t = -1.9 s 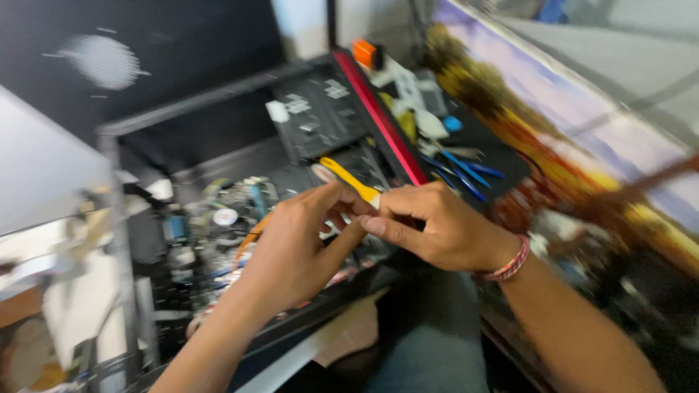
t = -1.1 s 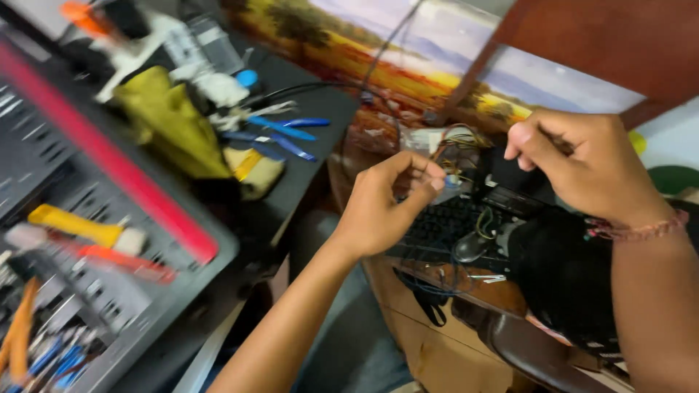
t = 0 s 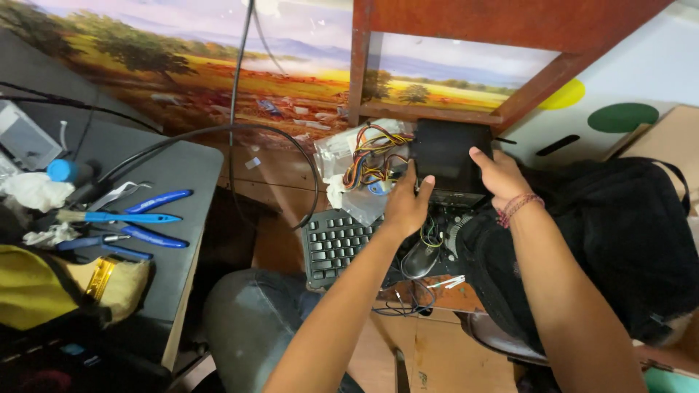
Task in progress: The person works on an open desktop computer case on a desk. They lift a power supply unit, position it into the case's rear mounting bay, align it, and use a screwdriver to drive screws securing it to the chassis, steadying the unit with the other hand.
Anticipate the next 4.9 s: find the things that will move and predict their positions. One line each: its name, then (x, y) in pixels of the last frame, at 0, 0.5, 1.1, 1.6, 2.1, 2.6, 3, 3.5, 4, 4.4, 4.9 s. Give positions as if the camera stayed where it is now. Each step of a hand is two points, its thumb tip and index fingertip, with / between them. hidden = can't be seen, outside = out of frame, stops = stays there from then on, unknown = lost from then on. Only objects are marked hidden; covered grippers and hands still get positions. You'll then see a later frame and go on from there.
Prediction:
black power supply unit with cables: (451, 159) (456, 155) (452, 190) (394, 266) hidden hidden hidden hidden hidden hidden hidden
left hand: (431, 179)/(409, 159) (430, 182)/(412, 152) (410, 234)/(378, 183) (331, 309)/(291, 235) unknown
right hand: (473, 151)/(470, 153) (478, 147)/(481, 129) (491, 182)/(507, 151) (438, 254)/(444, 161) outside unknown

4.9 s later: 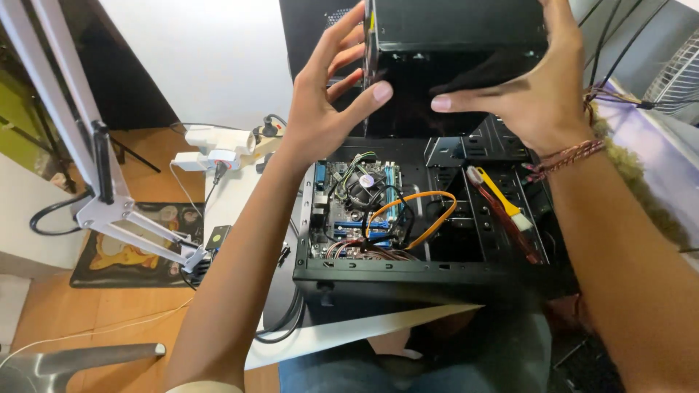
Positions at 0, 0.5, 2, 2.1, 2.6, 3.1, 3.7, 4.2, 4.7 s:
black power supply unit with cables: (453, 60) (416, 65) (388, 70) (384, 69) (375, 77) (382, 68) (366, 104) (356, 120) (356, 120)
left hand: (387, 91)/(355, 14) (364, 60)/(344, 3) (359, 72)/(327, 37) (350, 66)/(326, 46) (316, 54)/(351, 92) (298, 87)/(291, 90) (311, 100)/(305, 101) (327, 111)/(312, 102) (329, 112)/(326, 116)
right hand: (438, 105)/outside (419, 78)/(456, 8) (412, 126)/(442, 13) (412, 126)/(442, 17) (394, 108)/(398, 39) (396, 105)/(398, 22) (378, 136)/(378, 75) (364, 147)/(368, 92) (362, 146)/(367, 92)

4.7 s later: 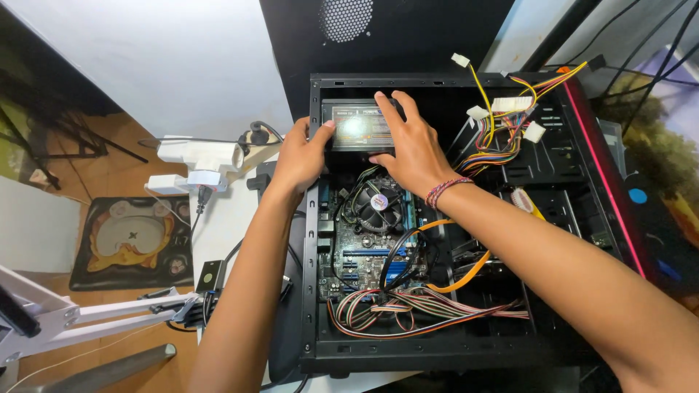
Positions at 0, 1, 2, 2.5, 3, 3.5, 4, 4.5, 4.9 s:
black power supply unit with cables: (366, 131) (364, 116) (361, 115) (364, 114) (363, 113) (359, 112) (358, 112) (356, 117) (360, 105)
left hand: (331, 123)/(327, 124) (311, 115)/(329, 120) (311, 118)/(317, 110) (313, 121)/(327, 127) (311, 121)/(326, 125) (308, 120)/(315, 113) (330, 142)/(324, 110) (315, 150)/(317, 123) (374, 167)/(366, 133)
right hand: (374, 161)/(379, 95) (381, 112)/(383, 125) (383, 109)/(380, 120) (393, 110)/(387, 120) (395, 111)/(387, 118) (391, 110)/(378, 123) (386, 114)/(378, 116) (378, 128)/(391, 140) (502, 186)/(497, 185)

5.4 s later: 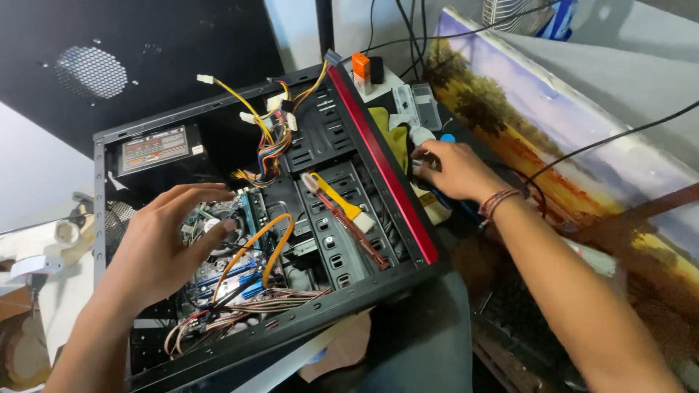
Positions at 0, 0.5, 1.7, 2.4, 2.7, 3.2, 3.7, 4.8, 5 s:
open black computer case with red trim: (251, 224) (251, 224) (251, 224) (251, 224) (251, 224) (251, 224) (266, 250) (257, 253) (253, 248)
yellow cloth with black edging: (393, 142) (385, 124) (449, 130) (440, 143) (452, 163) stops
left hand: (232, 226)/(230, 197) (360, 175)/(360, 164) (371, 182)/(374, 169) (365, 188)/(366, 173) (351, 196)/(351, 179) (180, 249)/(164, 255) (149, 312)/(141, 330) (166, 329)/(107, 368) (173, 330)/(120, 375)
right hand: (416, 171)/(416, 156) (404, 182)/(388, 149) (470, 135)/(465, 122) (457, 152)/(461, 124) (379, 161)/(385, 155) (363, 176)/(368, 125) (362, 180)/(365, 130) (351, 162)/(338, 125) (338, 155)/(327, 120)

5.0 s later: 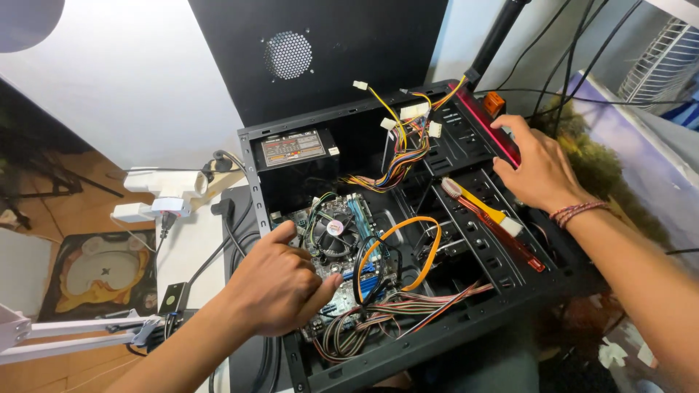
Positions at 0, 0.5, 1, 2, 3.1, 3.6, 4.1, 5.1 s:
open black computer case with red trim: (402, 227) (404, 213) (395, 213) (383, 204) (361, 203) (358, 205) (356, 206) (356, 187)
blue-handled screwdriver: hidden hidden hidden hidden hidden (597, 232) (610, 212) (652, 154)
left hand: (339, 281)/(283, 309) (380, 297)/(335, 324) (389, 304)/(349, 323) (585, 235)/(609, 179) (586, 230)/(590, 199) (583, 235)/(594, 199) (588, 236)/(597, 198) (589, 132)/(588, 120)
right hand: (497, 162)/(500, 126) (482, 136)/(492, 102) (483, 140)/(495, 106) (551, 236)/(549, 230) (554, 239)/(559, 220) (593, 246)/(597, 219) (593, 214)/(606, 202) (642, 152)/(621, 162)

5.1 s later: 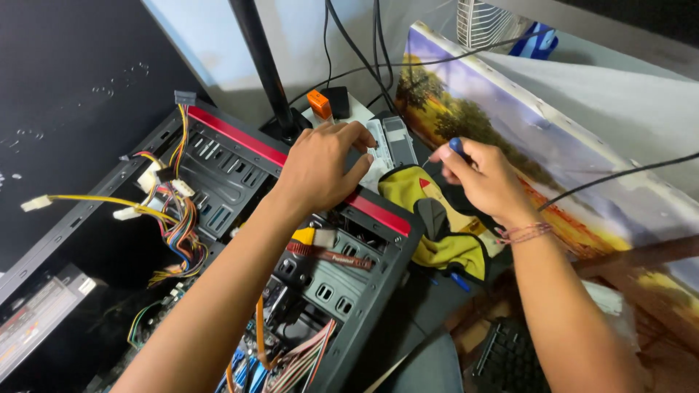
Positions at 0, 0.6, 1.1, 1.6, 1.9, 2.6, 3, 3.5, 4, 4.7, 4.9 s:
yellow cloth with black edging: (435, 221) (435, 221) (435, 221) (442, 238) (457, 251) (449, 242) stops
blue-handled screwdriver: (455, 147) (407, 123) (397, 126) (400, 170) (409, 199) (397, 125) (401, 122) (424, 112) (382, 148) (96, 309) (44, 307)
left hand: (367, 159)/(364, 145) (365, 140)/(366, 136) (366, 140)/(362, 136) (365, 143)/(361, 140) (367, 142)/(363, 139) (365, 141)/(362, 141) (365, 141)/(361, 139) (373, 152)/(369, 130) (356, 205)/(334, 182) (0, 391)/(9, 382) outside
right hand: (443, 151)/(435, 163) (393, 127)/(395, 123) (384, 129)/(385, 129) (395, 185)/(388, 173) (409, 213)/(402, 203) (383, 129)/(387, 129) (386, 124)/(390, 124) (425, 97)/(410, 113) (386, 131)/(368, 152) (51, 295)/(102, 320) (17, 328)/(56, 325)

